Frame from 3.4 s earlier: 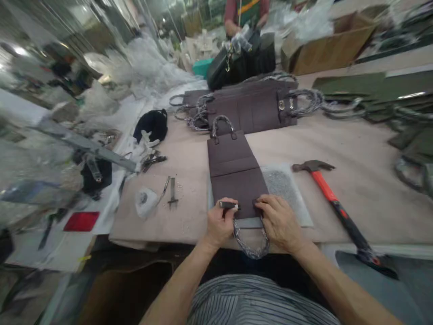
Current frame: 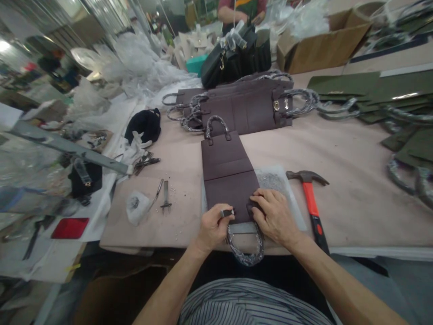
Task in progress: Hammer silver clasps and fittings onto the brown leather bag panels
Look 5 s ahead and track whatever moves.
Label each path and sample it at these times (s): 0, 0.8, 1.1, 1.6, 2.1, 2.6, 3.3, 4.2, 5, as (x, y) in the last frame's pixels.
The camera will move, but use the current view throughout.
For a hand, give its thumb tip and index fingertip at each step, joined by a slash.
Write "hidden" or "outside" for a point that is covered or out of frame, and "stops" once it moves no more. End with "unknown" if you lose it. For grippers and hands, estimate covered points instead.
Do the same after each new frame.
red-handled claw hammer: (313, 208) (313, 208) (313, 208) (313, 208) (313, 208) (313, 208) (327, 221) outside (314, 188)
flat metal chisel punch: (227, 213) (226, 216) (219, 207) (226, 207) (230, 207) (233, 211) (241, 204) (240, 203) (237, 205)
left hand: (231, 214)/(234, 211) (230, 213)/(232, 210) (226, 208)/(227, 205) (231, 208)/(234, 206) (234, 208)/(238, 207) (236, 212)/(240, 209) (240, 209)/(244, 207) stops
right hand: (254, 207)/(249, 201) (254, 206)/(250, 200) (254, 206)/(250, 200) (254, 206)/(250, 200) (254, 206)/(250, 200) (254, 206)/(249, 200) (316, 222)/(323, 223) (340, 252)/(336, 260) (296, 201)/(296, 195)

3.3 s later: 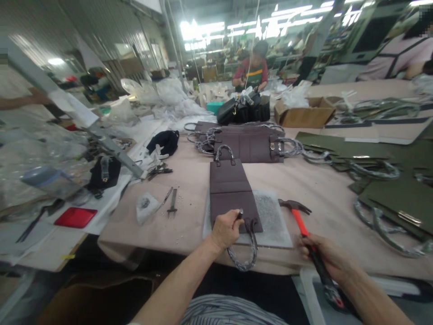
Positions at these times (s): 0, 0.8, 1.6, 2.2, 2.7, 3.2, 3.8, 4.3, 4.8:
red-handled claw hammer: (306, 238) (380, 200) (297, 211) (304, 234) stops
flat metal chisel punch: (240, 215) (239, 214) (237, 215) (217, 200) (189, 211) stops
thin round metal punch: (167, 195) (167, 195) (167, 195) (167, 195) (167, 195) (167, 195) (191, 200) (219, 206) (228, 212)
left hand: (239, 220)/(242, 218) (238, 219)/(241, 219) (240, 219)/(240, 218) (221, 201)/(222, 202) (186, 203)/(186, 202) (163, 198)/(164, 200) (174, 193)/(171, 194) (225, 206)/(223, 206) (231, 213)/(232, 214)
right hand: (299, 238)/(304, 240) (304, 232)/(305, 247) (284, 219)/(283, 215) (248, 224)/(244, 212) stops

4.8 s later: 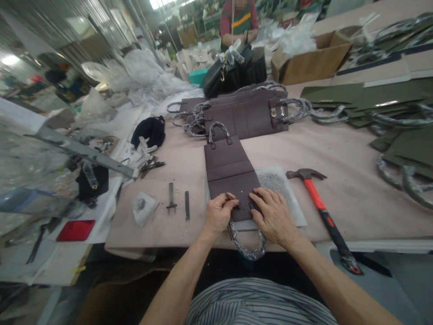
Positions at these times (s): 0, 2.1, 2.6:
red-handled claw hammer: (323, 210) hidden (328, 200)
thin round metal punch: (231, 200) (242, 203) (242, 202)
left hand: (235, 201)/(236, 202) (241, 206)/(245, 206) (242, 206)/(246, 204)

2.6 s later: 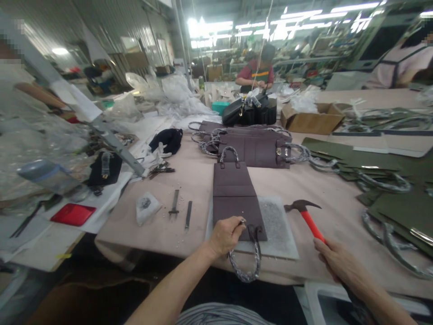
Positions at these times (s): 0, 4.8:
red-handled claw hammer: (318, 237) (309, 227)
left hand: (242, 225)/(246, 224) (237, 156)/(235, 152)

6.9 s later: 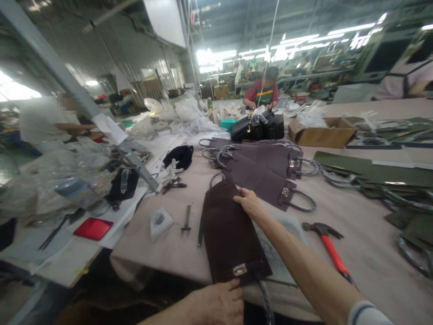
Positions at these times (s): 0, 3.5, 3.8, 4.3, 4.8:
brown leather bag panel with silver clasp: (231, 233) (242, 214) (243, 216) (249, 217) (250, 215)
left hand: (240, 321)/(232, 319) (257, 248)/(252, 238) (258, 253)/(255, 236) (262, 260)/(266, 244) (265, 257)/(268, 240)
right hand: (232, 194)/(235, 194) (236, 166)/(238, 165) (243, 171)/(246, 168) (256, 174)/(257, 166) (273, 259)/(267, 248)

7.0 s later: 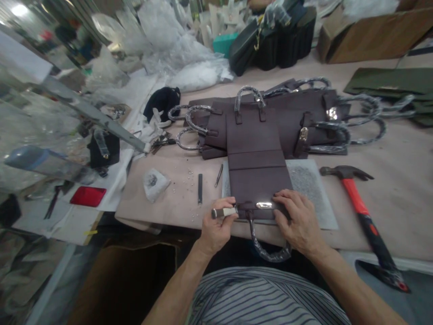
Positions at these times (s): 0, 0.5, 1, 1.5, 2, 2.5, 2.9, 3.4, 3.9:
red-handled claw hammer: (363, 215) (363, 215) (363, 215) (363, 215) (363, 215) (363, 215) (362, 216) outside (302, 230)
two-pronged metal punch: (225, 212) (222, 213) (224, 209) (222, 209) (225, 212) (226, 213) (233, 207) (244, 201) (243, 203)
left hand: (235, 213)/(233, 209) (235, 211)/(235, 207) (237, 210)/(236, 205) (236, 209)/(235, 205) (237, 211)/(236, 207) (238, 212)/(238, 208) (242, 209)/(244, 206) stops
right hand: (277, 209)/(274, 201) (276, 208)/(274, 201) (277, 209)/(274, 201) (277, 208)/(274, 201) (277, 209)/(274, 201) (344, 207)/(348, 199) (349, 214)/(361, 216) (378, 246)/(372, 248) (328, 255)/(342, 257)

